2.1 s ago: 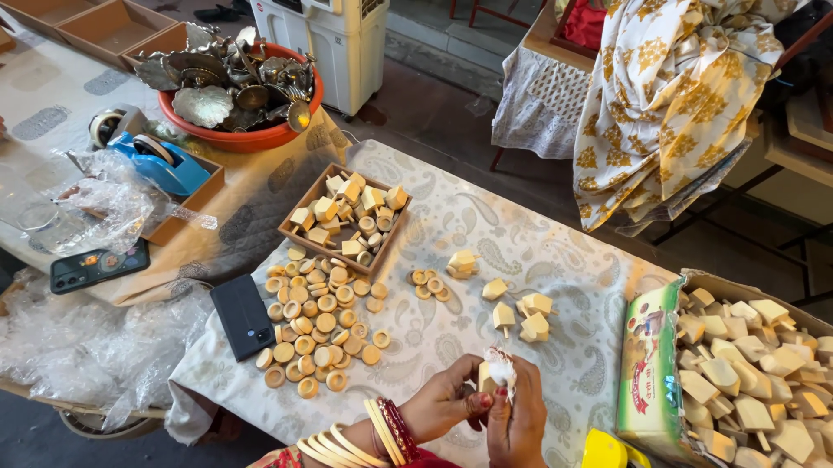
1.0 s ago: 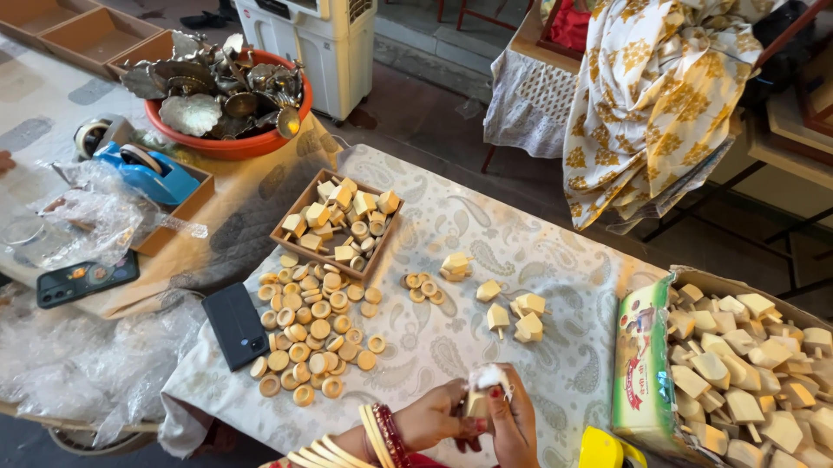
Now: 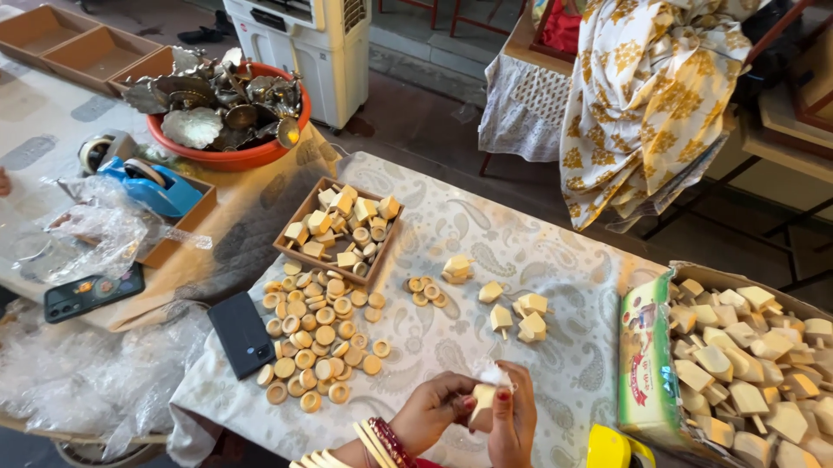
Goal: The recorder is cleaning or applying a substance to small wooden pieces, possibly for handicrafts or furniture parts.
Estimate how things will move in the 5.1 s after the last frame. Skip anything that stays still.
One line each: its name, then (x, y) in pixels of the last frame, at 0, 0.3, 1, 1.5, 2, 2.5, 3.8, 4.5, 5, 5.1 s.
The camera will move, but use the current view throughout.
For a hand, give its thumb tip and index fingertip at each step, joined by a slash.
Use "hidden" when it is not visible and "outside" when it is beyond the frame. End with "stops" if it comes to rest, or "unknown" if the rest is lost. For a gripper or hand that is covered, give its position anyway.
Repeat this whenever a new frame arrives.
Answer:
wooden spinning top: (483, 406) (484, 425) (478, 401) (489, 403) (489, 426) (487, 429) (518, 396) (515, 400) (520, 434) (520, 432)
white cotton wad: (495, 377) (480, 403) (499, 405) (511, 406) (515, 408) (520, 416) (547, 414) (534, 429) hidden hidden
left hand: (475, 407)/(483, 393) (485, 431)/(488, 406) (477, 401)/(479, 391) (480, 405)/(488, 397) (475, 412)/(486, 419) (481, 433)/(494, 416) (515, 405)/(514, 380) (508, 401)/(496, 417) (507, 428)/(498, 427) (507, 433)/(496, 429)
right hand: (510, 391)/(498, 367) (508, 398)/(475, 395) (494, 396)/(484, 387) (520, 393)/(507, 383) (499, 398)/(484, 395) (502, 408)/(494, 399) (534, 396)/(535, 381) (526, 401)/(532, 393) (534, 400)/(516, 400) (536, 403)/(511, 407)

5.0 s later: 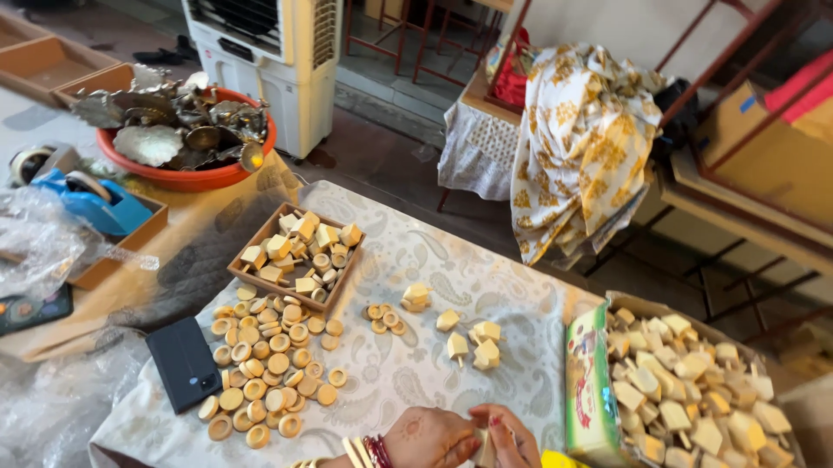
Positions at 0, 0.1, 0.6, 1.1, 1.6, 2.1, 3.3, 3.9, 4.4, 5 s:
wooden spinning top: (484, 450) (484, 448) (481, 442) (476, 443) (480, 451) (471, 431) (472, 443) (476, 443) (466, 430) (453, 409)
white cotton wad: hidden hidden hidden (485, 463) hidden hidden hidden hidden hidden (491, 416)
left hand: (474, 442)/(464, 442) (474, 446)/(462, 444) (471, 432)/(467, 423) (463, 436)/(458, 422) (467, 445)/(453, 437) (452, 435)/(456, 445) (467, 459)/(453, 438) (465, 456)/(469, 425) (464, 449)/(466, 417) (440, 419)/(427, 410)
right hand: (496, 417)/(479, 418) (498, 420)/(474, 426) (497, 409)/(472, 421) (494, 417)/(470, 412) (500, 438)/(481, 421) (485, 441)/(487, 433) (489, 430)/(477, 420) (500, 423)/(483, 416) (486, 417)/(474, 410) (483, 405)/(476, 414)

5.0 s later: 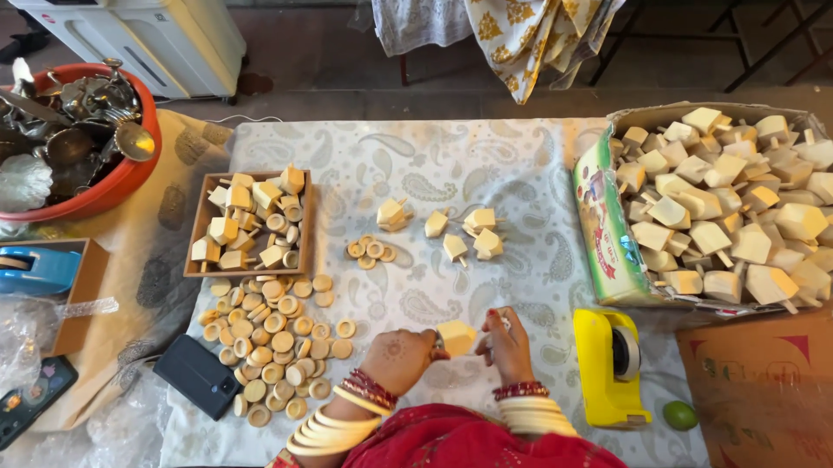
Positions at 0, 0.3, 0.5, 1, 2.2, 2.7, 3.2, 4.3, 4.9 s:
wooden spinning top: (456, 337) (435, 270) (430, 232) (436, 231) stops
white cotton wad: (504, 321) (510, 331) (509, 332) (507, 331) (513, 331) (458, 337) hidden (478, 349) (473, 372)
small round wooden disc: (324, 298) (324, 298) (324, 298) (324, 298) hidden (378, 329) (474, 340) (466, 358) (474, 364)
left hand: (444, 351)/(430, 344) (434, 289)/(421, 292) (433, 251)/(417, 246) (430, 247)/(405, 233) (347, 320)/(344, 312) (376, 328)/(378, 321) (458, 357)/(458, 353) (462, 383)/(445, 370) (450, 400)/(446, 377)
right hand: (493, 314)/(488, 324) (495, 326)/(492, 330) (496, 325)/(492, 330) (494, 324)/(490, 330) (500, 321)/(495, 323) (465, 328)/(451, 317) (480, 342)/(471, 314) (483, 356)/(475, 334) (489, 355)/(473, 337)

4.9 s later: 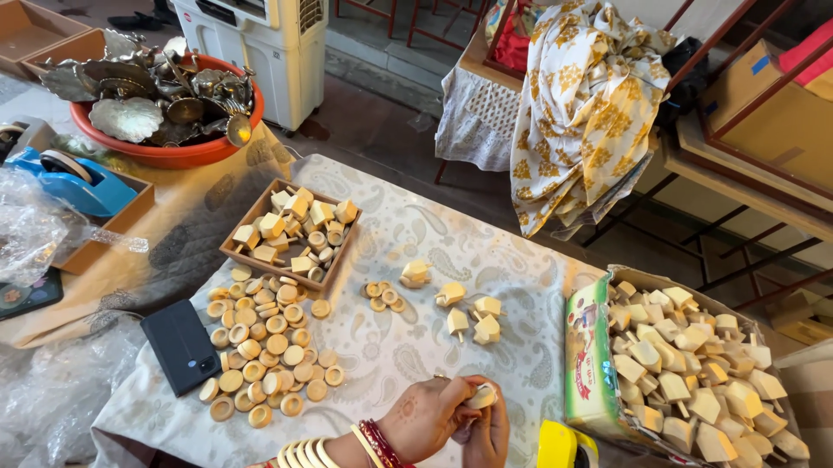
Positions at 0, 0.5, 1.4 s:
white cotton wad: (469, 411) (457, 430) (462, 444)

